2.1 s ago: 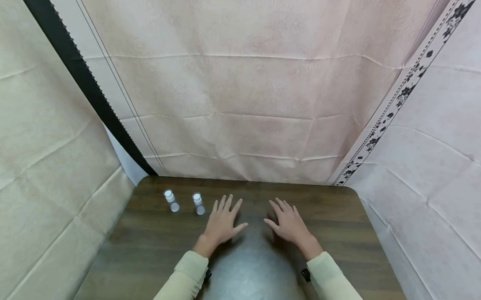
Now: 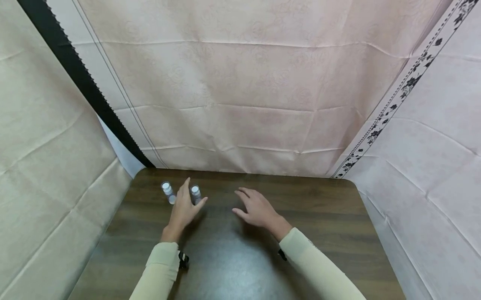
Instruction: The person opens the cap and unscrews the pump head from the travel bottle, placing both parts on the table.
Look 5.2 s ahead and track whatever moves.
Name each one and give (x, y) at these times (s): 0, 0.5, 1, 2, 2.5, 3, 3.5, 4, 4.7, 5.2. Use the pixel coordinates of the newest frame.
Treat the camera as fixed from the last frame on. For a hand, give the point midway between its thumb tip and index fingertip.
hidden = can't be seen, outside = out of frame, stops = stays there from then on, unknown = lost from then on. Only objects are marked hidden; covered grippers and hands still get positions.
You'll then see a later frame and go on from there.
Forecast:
small clear travel bottle: (198, 199) (198, 199) (197, 200) (199, 200) (208, 200) (218, 200) (228, 201) (236, 203) (243, 204) (245, 204)
clear plastic cap: (195, 189) (195, 189) (195, 189) (200, 188) (214, 190) (229, 192) (242, 196) (249, 199) (256, 202) (259, 202)
white pump head: (195, 193) (195, 193) (195, 192) (200, 191) (211, 193) (226, 194) (237, 198) (244, 200) (251, 202) (253, 202)
left hand: (196, 188) (196, 192) (198, 196) (201, 196) (209, 196) (221, 197) (230, 199) (235, 201) (241, 203) (242, 203)
right hand: (232, 200) (227, 201) (226, 200) (226, 195) (231, 190) (231, 190) (232, 195) (238, 200) (246, 202) (248, 203)

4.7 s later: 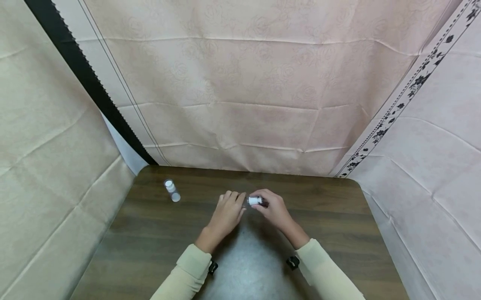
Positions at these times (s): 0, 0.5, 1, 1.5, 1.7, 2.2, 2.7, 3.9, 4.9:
clear plastic cap: (259, 201) (261, 201) (263, 201) (264, 202) (264, 203) (266, 203) (269, 203) (277, 195) (275, 197)
right hand: (249, 201) (251, 202) (254, 203) (255, 203) (255, 204) (259, 204) (262, 204) (272, 195) (272, 196)

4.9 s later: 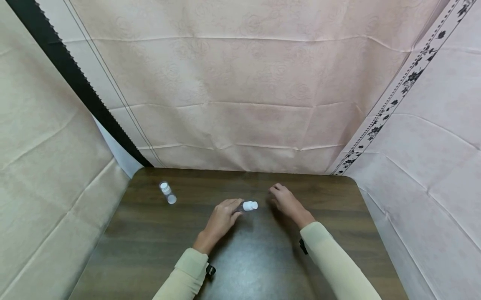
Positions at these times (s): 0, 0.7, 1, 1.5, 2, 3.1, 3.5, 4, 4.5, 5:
small clear travel bottle: (240, 208) (238, 209) (238, 209) (237, 210) (239, 210) (253, 210) (260, 210) (264, 211) stops
white pump head: (250, 206) (249, 206) (248, 207) (247, 208) (249, 207) (263, 208) (269, 209) (273, 210) stops
left hand: (242, 207) (240, 208) (240, 209) (239, 209) (241, 209) (253, 208) (259, 209) stops
right hand: (269, 196) (267, 201) (267, 201) (267, 201) (270, 198) (271, 201) (267, 205) (268, 206) (270, 210) (268, 210)

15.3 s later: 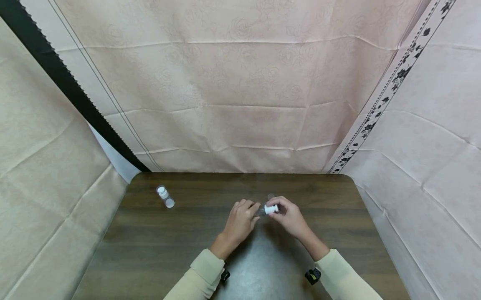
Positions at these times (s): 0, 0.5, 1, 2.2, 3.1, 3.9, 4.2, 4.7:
white pump head: (271, 209) (271, 208) (270, 205) (271, 204) (275, 199) (286, 193) (288, 192) (290, 192)
right hand: (266, 210) (265, 210) (267, 205) (267, 205) (272, 198) (284, 193) (286, 191) (288, 192)

